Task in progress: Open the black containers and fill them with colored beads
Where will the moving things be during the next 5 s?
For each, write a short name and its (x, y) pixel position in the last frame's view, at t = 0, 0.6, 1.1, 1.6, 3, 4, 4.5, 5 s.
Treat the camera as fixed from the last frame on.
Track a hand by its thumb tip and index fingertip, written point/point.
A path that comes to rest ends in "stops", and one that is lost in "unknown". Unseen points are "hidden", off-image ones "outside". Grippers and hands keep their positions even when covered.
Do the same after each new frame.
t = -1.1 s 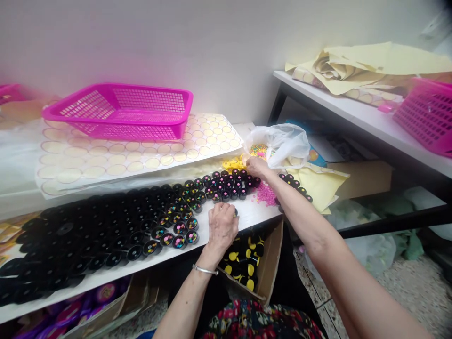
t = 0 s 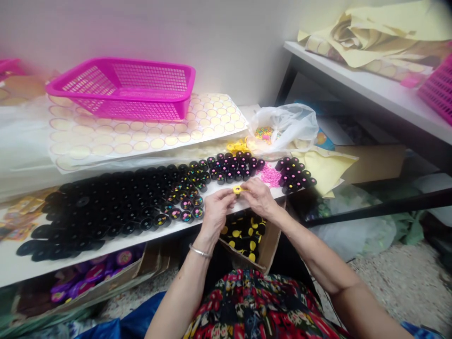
black round container: (237, 193) (236, 193) (240, 192) (238, 195) (236, 194) (247, 228) (252, 245) (249, 247)
yellow plastic lid: (237, 190) (237, 190) (239, 190) (239, 193) (240, 189) (248, 222) (256, 244) (255, 247)
left hand: (239, 195)/(236, 192) (235, 187)/(236, 186) (238, 187)/(239, 188) (238, 187)/(239, 188) (235, 184)/(232, 192) (246, 228)/(251, 221) (260, 246)/(263, 245) (256, 253)/(260, 246)
right hand: (244, 193)/(241, 194) (241, 193)/(238, 192) (241, 187)/(239, 190) (239, 185)/(236, 189) (231, 192)/(236, 192) (260, 235)/(250, 216) (256, 260)/(242, 234) (253, 261)/(245, 238)

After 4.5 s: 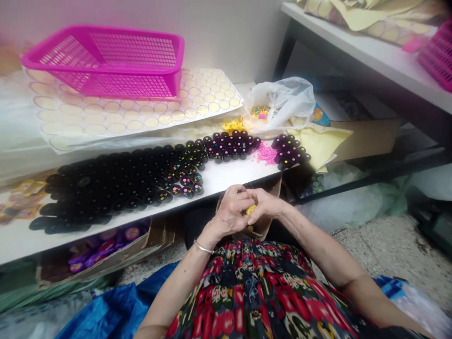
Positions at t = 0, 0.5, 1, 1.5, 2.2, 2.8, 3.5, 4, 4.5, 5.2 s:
black round container: hidden hidden hidden hidden hidden hidden (216, 154) (222, 164) (225, 164) (227, 161)
left hand: (254, 212)/(257, 212) (251, 219)/(255, 213) (252, 220)/(254, 215) (251, 224)/(254, 219) (251, 227)/(255, 224) (239, 212)/(249, 200) (218, 158)/(217, 156) (223, 167)/(223, 163) (230, 170)/(224, 159) (242, 155)/(241, 157)
right hand: (251, 223)/(238, 204) (248, 224)/(240, 207) (244, 221)/(240, 211) (249, 225)/(241, 213) (245, 223)/(241, 219) (241, 213)/(239, 206) (264, 136)/(261, 140) (231, 127)/(231, 125) unknown

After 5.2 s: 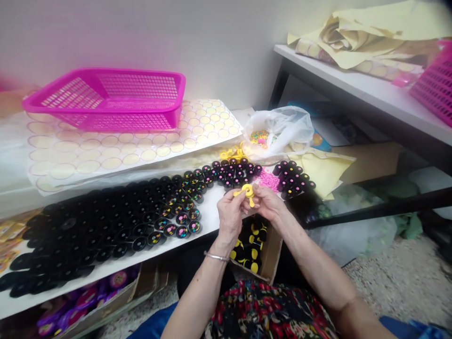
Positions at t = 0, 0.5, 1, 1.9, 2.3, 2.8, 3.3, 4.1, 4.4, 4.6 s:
black round container: (230, 198) (232, 198) (232, 198) (230, 199) (229, 202) (228, 201) (233, 217) (244, 256) (253, 260) (251, 259)
yellow plastic lid: (244, 189) (231, 202) (233, 198) (230, 196) (230, 200) (228, 198) (227, 194) (249, 247) (257, 252) (255, 253)
left hand: (245, 192)/(244, 192) (230, 203)/(229, 203) (228, 200)/(228, 204) (229, 193)/(230, 198) (229, 191)/(229, 198) (227, 191)/(224, 202) (230, 201)/(231, 199) (259, 264)/(259, 239) (265, 264)/(263, 253) (261, 267)/(261, 256)
right hand: (252, 188)/(254, 192) (251, 191)/(253, 194) (230, 206)/(227, 199) (227, 200)/(226, 195) (229, 190)/(228, 195) (227, 189)/(228, 196) (230, 194)/(233, 198) (252, 251)/(241, 240) (261, 269)/(243, 249) (257, 264)/(240, 246)

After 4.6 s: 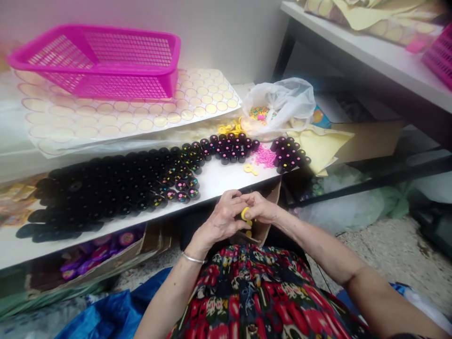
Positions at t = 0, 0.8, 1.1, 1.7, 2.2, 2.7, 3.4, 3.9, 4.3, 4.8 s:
yellow plastic lid: (246, 214) (257, 219) (254, 212) (254, 208) (249, 208) (247, 207) hidden hidden hidden hidden
yellow plastic lid: (249, 169) (249, 169) (249, 169) (249, 169) (249, 169) (249, 169) (249, 167) (244, 168) (244, 168) (233, 177)
black round container: hidden hidden hidden hidden hidden hidden (221, 160) (226, 169) (230, 162) (230, 161)
left hand: (251, 226)/(252, 217) (259, 227)/(264, 208) (252, 217)/(257, 206) (252, 215)/(252, 202) (245, 212)/(254, 201) (246, 209)/(242, 192) (227, 162)/(224, 166) (228, 173)/(226, 174) (232, 166)/(230, 166) (209, 213)/(209, 209)
right hand: (247, 221)/(233, 208) (265, 219)/(244, 209) (258, 221)/(247, 201) (256, 212)/(249, 201) (250, 198)/(238, 201) (245, 205)/(241, 204) (248, 170)/(252, 172) (244, 170)/(249, 171) (243, 171)/(249, 171) (232, 180)/(237, 179)

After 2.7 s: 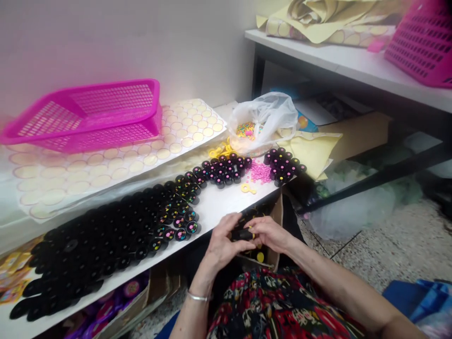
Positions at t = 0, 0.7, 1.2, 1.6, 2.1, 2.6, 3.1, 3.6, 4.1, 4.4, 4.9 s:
yellow plastic lid: (246, 188) (246, 188) (242, 189) (243, 189) (233, 201) (223, 216) (221, 212) (221, 206) (218, 200) (218, 200) (220, 204)
black round container: hidden (217, 186) (224, 194) (228, 185) stops
black container with colored beads: (192, 228) (192, 228) (192, 228) (192, 228) (192, 228) (195, 228) (213, 213) (220, 211) (217, 204) (217, 203) (220, 206)
left hand: (250, 237)/(243, 217) (223, 187)/(222, 190) (226, 197)/(225, 199) (230, 189)/(227, 189) (213, 247)/(213, 243) (205, 237)/(192, 228) (216, 220)/(215, 216) (220, 217)/(222, 211) (213, 201)/(219, 202) (213, 196)/(217, 200) (214, 195)/(217, 202)
right hand: (250, 229)/(245, 229) (245, 190)/(250, 191) (242, 191)/(247, 190) (241, 191)/(247, 190) (232, 204)/(236, 202) (222, 220)/(224, 215) (221, 216)/(222, 211) (220, 211)/(222, 207) (218, 204)/(216, 203) (219, 196)/(216, 200) (218, 193)/(220, 201)

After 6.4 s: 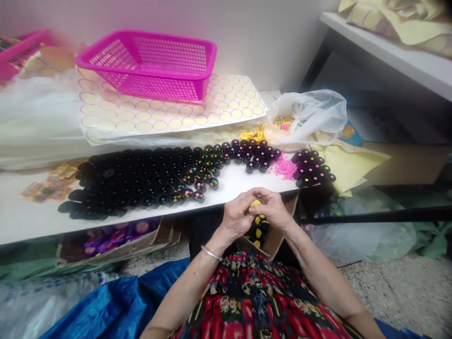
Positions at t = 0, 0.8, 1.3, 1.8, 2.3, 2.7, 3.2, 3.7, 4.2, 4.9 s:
black container with colored beads: (213, 183) (213, 181) (222, 180) (223, 181) stops
small pink bead piece: hidden hidden hidden hidden hidden hidden (280, 119) (256, 135) hidden hidden
left hand: (255, 209)/(261, 205) (219, 187)/(214, 182) (228, 184)/(219, 175) (229, 181)/(220, 176) (230, 180)/(224, 176) stops
right hand: (250, 211)/(249, 195) (258, 205)/(254, 203) (281, 127)/(278, 127) (279, 126)/(277, 126) (282, 125)/(280, 125) (275, 125)/(273, 124) (277, 120)/(278, 119) (254, 141)/(253, 137) (283, 127)/(281, 126) (278, 118)/(281, 117)

